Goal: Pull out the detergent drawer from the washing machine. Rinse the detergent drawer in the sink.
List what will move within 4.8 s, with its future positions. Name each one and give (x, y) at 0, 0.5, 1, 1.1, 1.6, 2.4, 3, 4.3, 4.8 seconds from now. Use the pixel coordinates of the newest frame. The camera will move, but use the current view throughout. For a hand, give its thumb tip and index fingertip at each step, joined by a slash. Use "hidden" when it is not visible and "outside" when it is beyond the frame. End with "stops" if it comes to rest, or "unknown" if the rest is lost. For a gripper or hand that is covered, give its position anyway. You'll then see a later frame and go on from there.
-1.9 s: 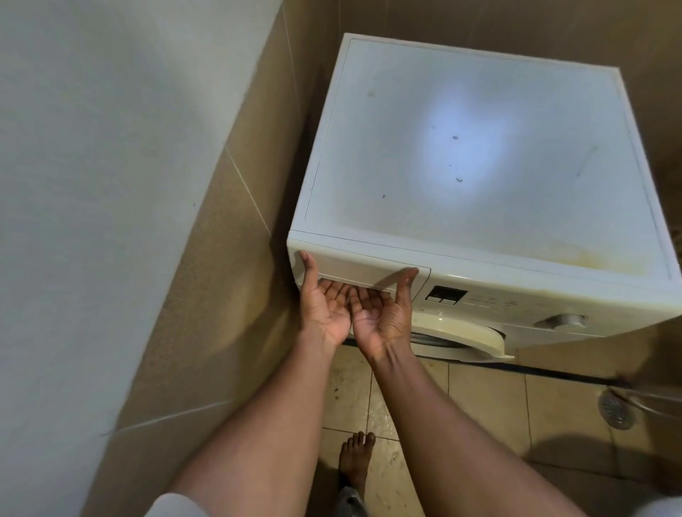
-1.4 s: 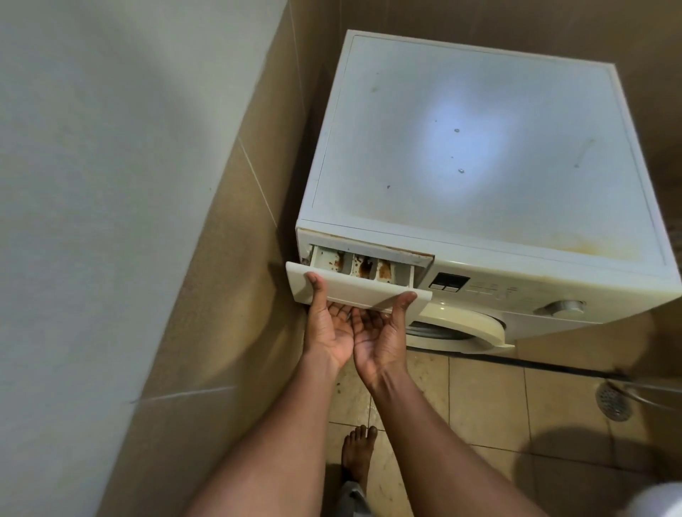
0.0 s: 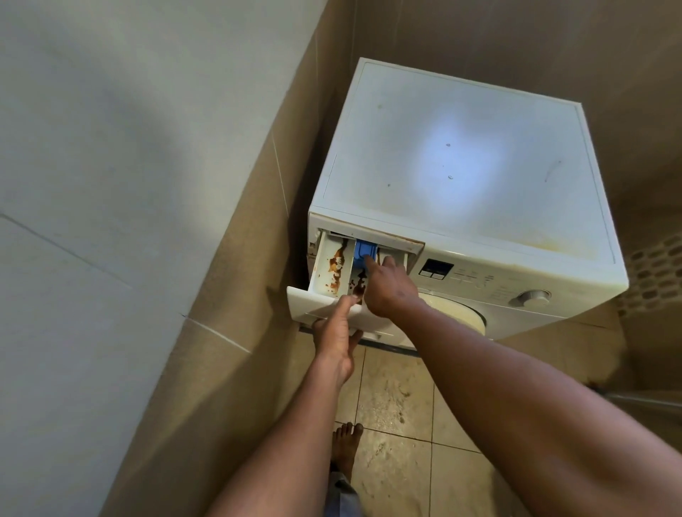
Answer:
white detergent drawer with blue insert: (352, 280) (350, 278) (347, 326) (351, 341) outside hidden hidden hidden hidden
left hand: (358, 302)/(343, 302) (355, 304)/(342, 303) (346, 369)/(338, 356) (346, 393)/(339, 372) outside unknown
right hand: (369, 290)/(368, 250) (362, 292)/(365, 254) (357, 341)/(362, 292) (361, 357)/(367, 305) outside unknown

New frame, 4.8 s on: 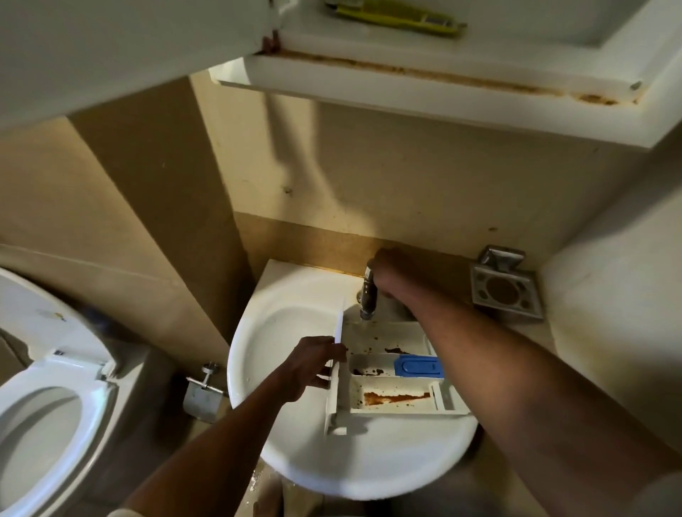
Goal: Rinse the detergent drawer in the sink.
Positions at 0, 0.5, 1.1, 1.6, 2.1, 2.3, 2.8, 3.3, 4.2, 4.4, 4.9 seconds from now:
white detergent drawer with blue insert: (382, 373) (363, 369) (378, 369) (364, 366) (353, 369) (366, 373) (358, 378) (356, 389) (359, 388) (355, 379) (334, 356)
left hand: (345, 356)/(350, 355) (326, 351)/(328, 340) (335, 362)/(342, 362) (323, 364)/(331, 344) (313, 368)/(316, 351) (329, 373)/(328, 355) (324, 383)/(304, 359) (332, 393)/(308, 371) (311, 359)/(323, 376) (324, 390)/(330, 389) (327, 388)/(326, 374)
right hand: (379, 282)/(378, 275) (377, 264)/(383, 263) (380, 279)/(377, 274) (382, 270)/(383, 270) (376, 271)/(378, 270) (369, 278)/(369, 280) (381, 278)/(382, 301) (377, 391)/(430, 388) (397, 373)/(396, 334) (381, 353)/(377, 320) (363, 267)/(375, 270)

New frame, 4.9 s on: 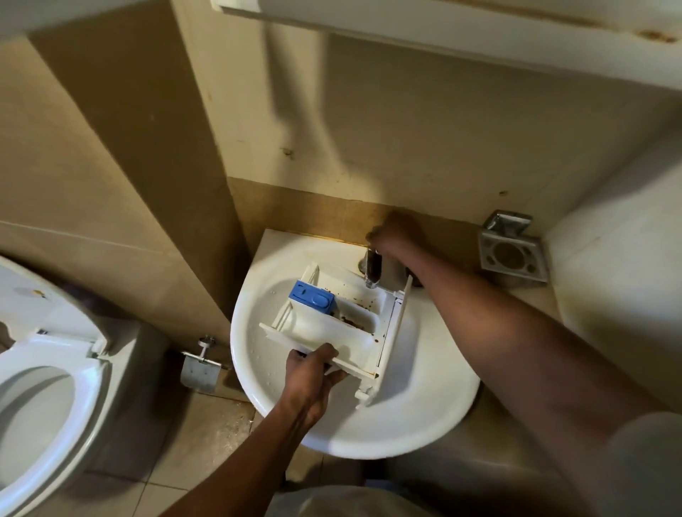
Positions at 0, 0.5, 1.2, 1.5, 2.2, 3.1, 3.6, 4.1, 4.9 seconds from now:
white detergent drawer with blue insert: (341, 325) (336, 322) (352, 324) (351, 322) (339, 337) (337, 339) (343, 339) (340, 345) (348, 341)
left hand: (336, 356)/(334, 342) (328, 348)/(329, 339) (343, 354)/(331, 339) (344, 349)/(337, 337) (349, 371)/(335, 366) (342, 366)/(333, 358) (347, 368)/(345, 357) (353, 372)/(356, 372) (352, 371)/(357, 370)
right hand: (369, 234)/(380, 237) (380, 244)/(383, 233) (379, 244)/(381, 238) (383, 240)/(384, 241) (356, 284)/(364, 287) (357, 292)/(355, 288) (370, 318)/(366, 323) (358, 303)/(356, 293) (377, 322)/(371, 325)

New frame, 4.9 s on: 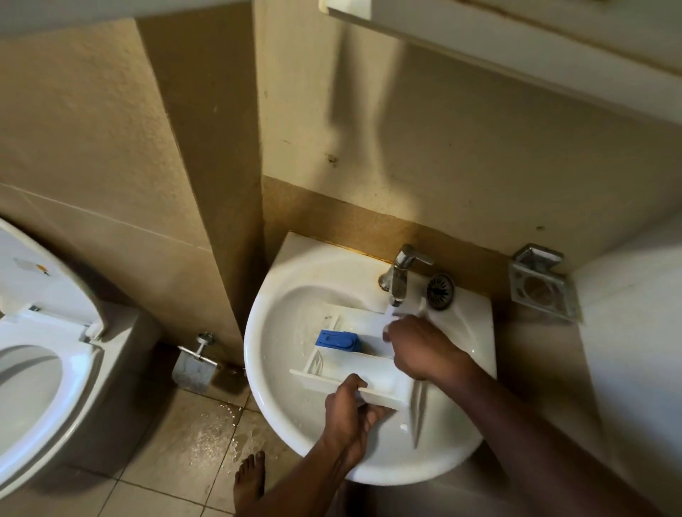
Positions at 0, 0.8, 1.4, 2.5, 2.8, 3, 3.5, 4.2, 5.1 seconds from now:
white detergent drawer with blue insert: (368, 358) (402, 378) (409, 385) (393, 374) (395, 374) (396, 376) (427, 392) (395, 372) (380, 366)
left hand: (370, 390)/(374, 390) (396, 385)/(416, 385) (393, 398)/(410, 398) (344, 370)/(351, 359) (348, 370)/(355, 355) (352, 377)/(358, 379) (383, 376)/(398, 389) (362, 359)/(369, 337) (343, 347)/(348, 332)
right hand: (400, 343)/(392, 344) (415, 322)/(431, 345) (435, 351)/(448, 375) (365, 414)/(371, 435) (369, 411)/(377, 433) (395, 400)/(401, 422) (421, 332)/(434, 357) (352, 420)/(360, 440) (342, 396)/(346, 412)

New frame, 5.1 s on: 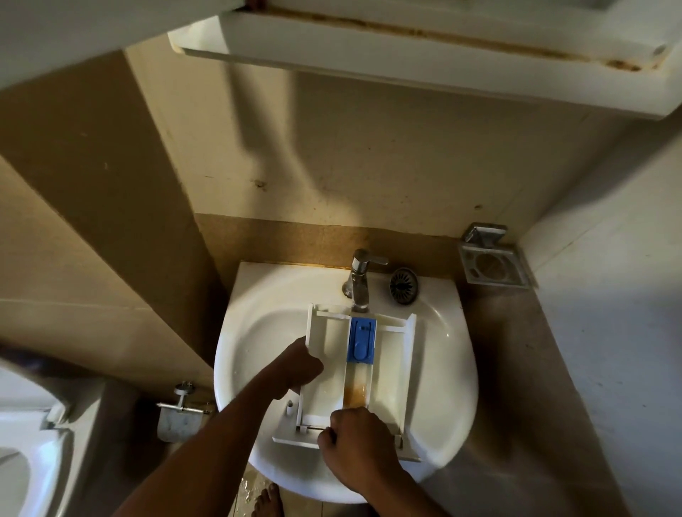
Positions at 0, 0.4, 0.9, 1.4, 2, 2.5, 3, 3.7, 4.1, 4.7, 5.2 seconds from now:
white detergent drawer with blue insert: (357, 378) (357, 379) (354, 375) (355, 380) (347, 350) (364, 371) (367, 378) (371, 378) (335, 381) (362, 378) (351, 376)
left hand: (317, 369)/(320, 351) (317, 371)/(319, 352) (307, 375)/(318, 362) (309, 374)/(320, 357) (309, 352)/(315, 327) (321, 377)/(322, 329) (327, 381)/(318, 335) (336, 374)/(335, 332) (290, 381)/(297, 342) (335, 370)/(336, 374) (329, 374)/(318, 355)
right hand: (323, 422)/(331, 437) (323, 426)/(336, 439) (330, 422)/(352, 440) (327, 428)/(352, 445) (388, 373)/(399, 344) (404, 387)/(395, 356) (402, 399)/(405, 354) (408, 387)/(398, 371) (356, 376)/(351, 372) (378, 391)/(389, 361) (370, 380)/(373, 354)

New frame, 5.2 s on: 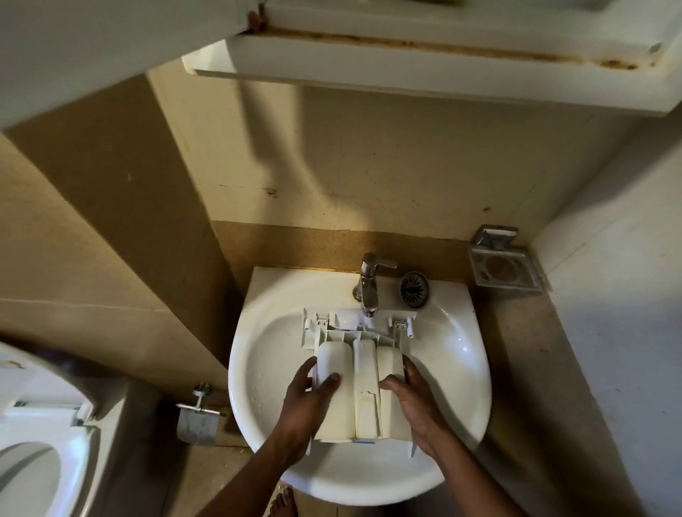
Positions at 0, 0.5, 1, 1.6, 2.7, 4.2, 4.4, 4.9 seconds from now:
white detergent drawer with blue insert: (360, 378) (379, 378) (363, 403) (367, 369) (353, 375) (353, 352) (365, 353) (364, 398)
left hand: (338, 376)/(327, 357) (356, 354)/(345, 353) (369, 415)/(370, 411) (376, 365)/(382, 362) (346, 366)/(366, 356) (408, 365)/(407, 363) (389, 395)/(392, 376) (317, 375)/(313, 388)
right hand: (379, 383)/(383, 357) (400, 376)/(401, 373) (391, 382)/(371, 359) (384, 330)/(379, 331) (354, 349)/(353, 351) (402, 379)/(398, 344) (419, 394)/(409, 349) (369, 461)/(397, 389)

